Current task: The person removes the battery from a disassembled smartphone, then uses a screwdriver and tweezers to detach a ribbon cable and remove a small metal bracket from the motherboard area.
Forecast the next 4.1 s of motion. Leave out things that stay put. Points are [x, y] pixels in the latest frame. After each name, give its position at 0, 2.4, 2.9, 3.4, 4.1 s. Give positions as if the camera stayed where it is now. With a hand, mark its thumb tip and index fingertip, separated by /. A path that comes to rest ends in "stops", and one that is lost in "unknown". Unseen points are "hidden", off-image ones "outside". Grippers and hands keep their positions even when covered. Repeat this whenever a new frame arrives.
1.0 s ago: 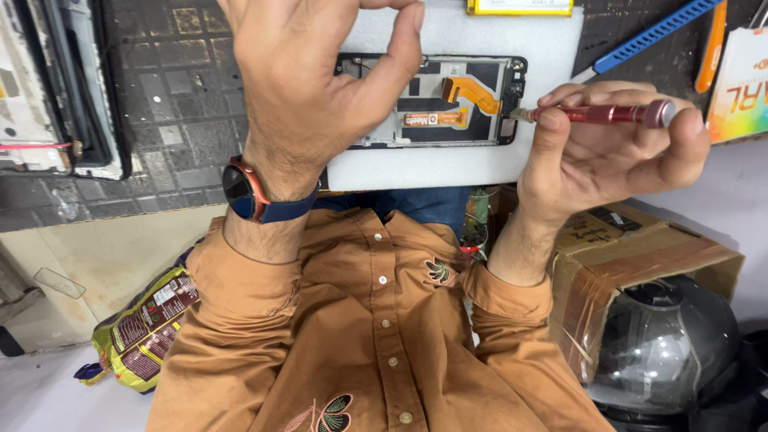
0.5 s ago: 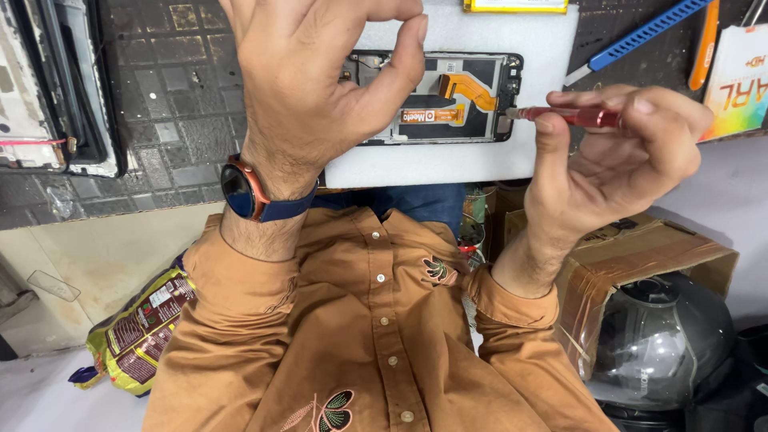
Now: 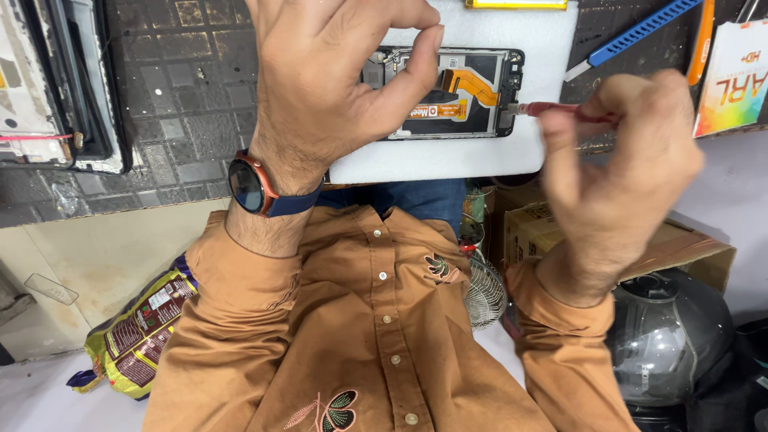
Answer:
red precision screwdriver: [576, 113] [629, 75] [544, 86] [532, 73] [539, 71]
right hand: [552, 103]/[604, 102] [611, 77]/[602, 90] [509, 88]/[530, 85] [508, 80]/[530, 77] [507, 74]/[535, 85]

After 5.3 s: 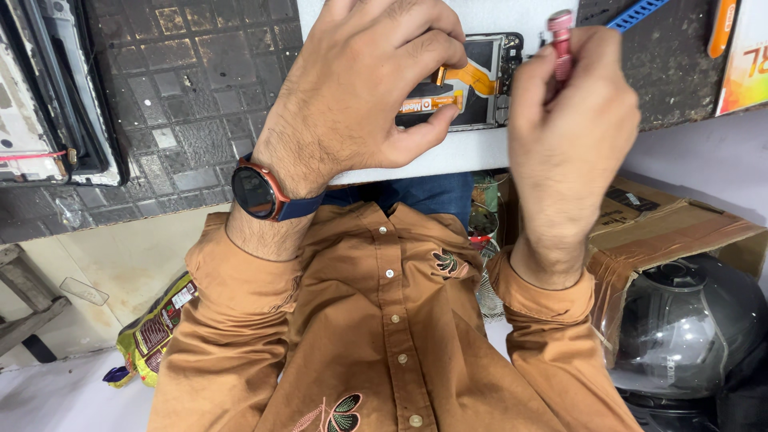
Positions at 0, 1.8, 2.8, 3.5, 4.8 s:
red precision screwdriver: [562, 50] hidden [587, 19] stops
orange ribbon cable: [469, 77] [465, 74] [463, 71] [510, 72] [503, 70]
left hand: [442, 108]/[438, 69] [425, 84]/[432, 50] [445, 91]/[445, 59] [421, 93]/[436, 44] [430, 89]/[444, 49]

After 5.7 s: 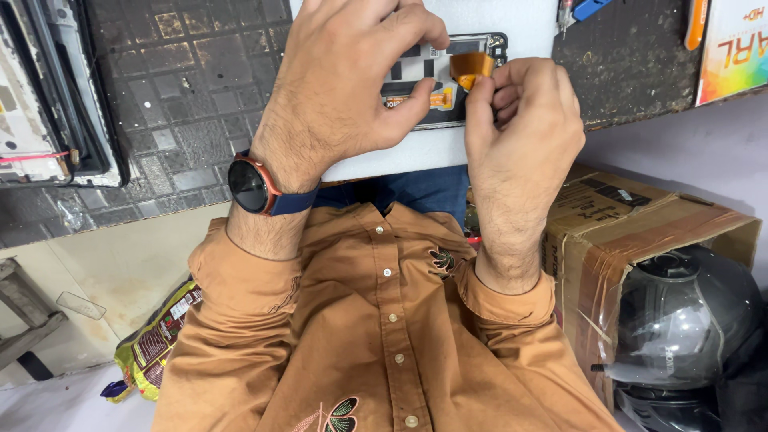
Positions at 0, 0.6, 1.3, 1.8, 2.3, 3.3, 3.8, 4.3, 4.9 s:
orange ribbon cable: [470, 66] [472, 71] [471, 68] [468, 75] [471, 72] [467, 78] [465, 80] [465, 84] [476, 73]
left hand: [418, 85]/[425, 47] [416, 79]/[419, 52] [416, 79]/[419, 52] [417, 82]/[421, 54] [419, 81]/[426, 54] [434, 90]/[434, 67] [434, 93]/[435, 78] [426, 84]/[429, 77] [430, 88]/[439, 67]
right hand: [487, 80]/[501, 89] [483, 82]/[503, 86] [485, 92]/[494, 90] [483, 86]/[501, 90] [487, 84]/[505, 88] [481, 88]/[494, 88] [484, 99]/[494, 80] [465, 100]/[494, 81] [481, 81]/[495, 85]

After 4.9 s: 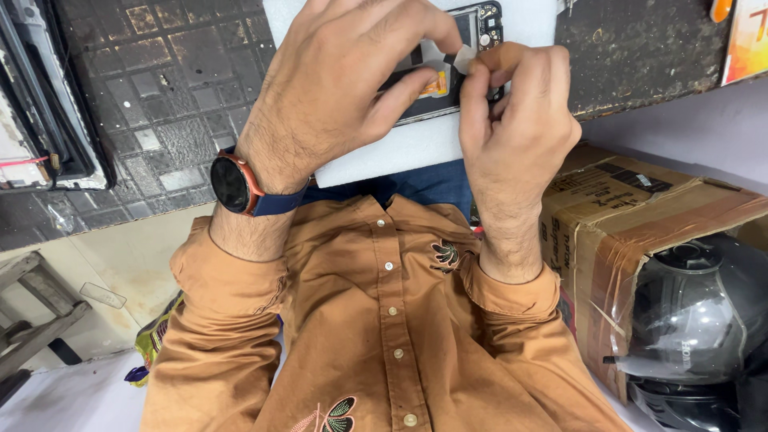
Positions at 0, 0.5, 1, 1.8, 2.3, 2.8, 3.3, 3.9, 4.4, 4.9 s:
orange ribbon cable: [473, 58] [520, 27] [522, 27] [466, 58] [467, 52] [466, 49] [468, 51] [469, 57] [466, 58] [463, 60]
metal tweezers: hidden hidden hidden hidden hidden hidden [628, 89] [607, 92] [604, 82] [570, 37]
left hand: [423, 76]/[429, 52] [424, 79]/[432, 54] [423, 79]/[431, 53] [422, 89]/[422, 77] [423, 86]/[422, 77] [418, 69]/[419, 64] [420, 61]/[423, 53] [424, 66]/[426, 58] [426, 73]/[425, 62] [425, 76]/[422, 65]
right hand: [481, 65]/[496, 69] [492, 62]/[507, 69] [497, 60]/[511, 69] outside outside unknown

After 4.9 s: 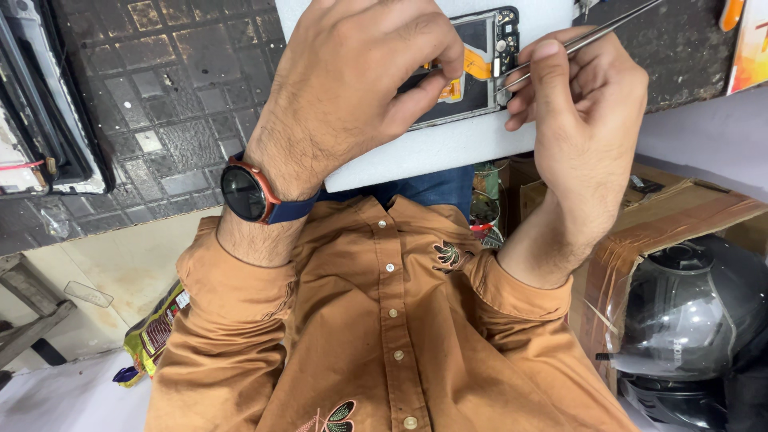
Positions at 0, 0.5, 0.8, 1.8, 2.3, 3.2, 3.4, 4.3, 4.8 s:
orange ribbon cable: [475, 64] [477, 60] [463, 63] [462, 53] [443, 33] [486, 23] [502, 21] [557, 16] [609, 10]
metal tweezers: [582, 42] [590, 49] [628, 53] [607, 56] [568, 45] [548, 26] [556, 28] [601, 33] [638, 33]
left hand: [436, 79]/[434, 68] [436, 78]/[434, 68] [426, 77]/[433, 58] [435, 51]/[425, 37] [436, 44]/[421, 21] [438, 56]/[425, 15] [438, 55]/[425, 17] [438, 58]/[424, 26] [437, 53]/[424, 18]
right hand: [552, 35]/[533, 61] [567, 50]/[537, 79] [589, 56]/[552, 75] [599, 70]/[553, 103] [500, 81]/[537, 55] [517, 34]/[525, 32] [520, 26]/[530, 29] [566, 22]/[570, 1] [602, 38]/[591, 23]

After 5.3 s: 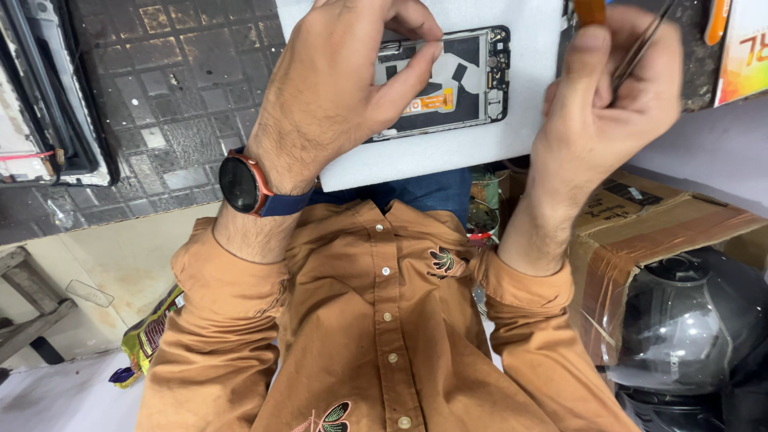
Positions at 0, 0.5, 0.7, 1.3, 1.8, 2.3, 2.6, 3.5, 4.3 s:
metal tweezers: [642, 46] [672, 34] [682, 30] [710, 20] [633, 129] [591, 121] [607, 112] [625, 59] [642, 112]
left hand: [426, 49]/[417, 13] [417, 48]/outside [429, 43]/[411, 14] [422, 36]/[407, 12] [426, 32]/[410, 23] [425, 33]/[409, 23] [427, 33]/[411, 23] [421, 38]/[408, 29] [425, 37]/[422, 15]
right hand: [591, 34]/[587, 44] outside outside [694, 43]/[700, 34] [581, 100]/[607, 99] [548, 95]/[557, 96] [541, 85]/[559, 84] [591, 60]/[580, 58] [576, 112]/[600, 104]

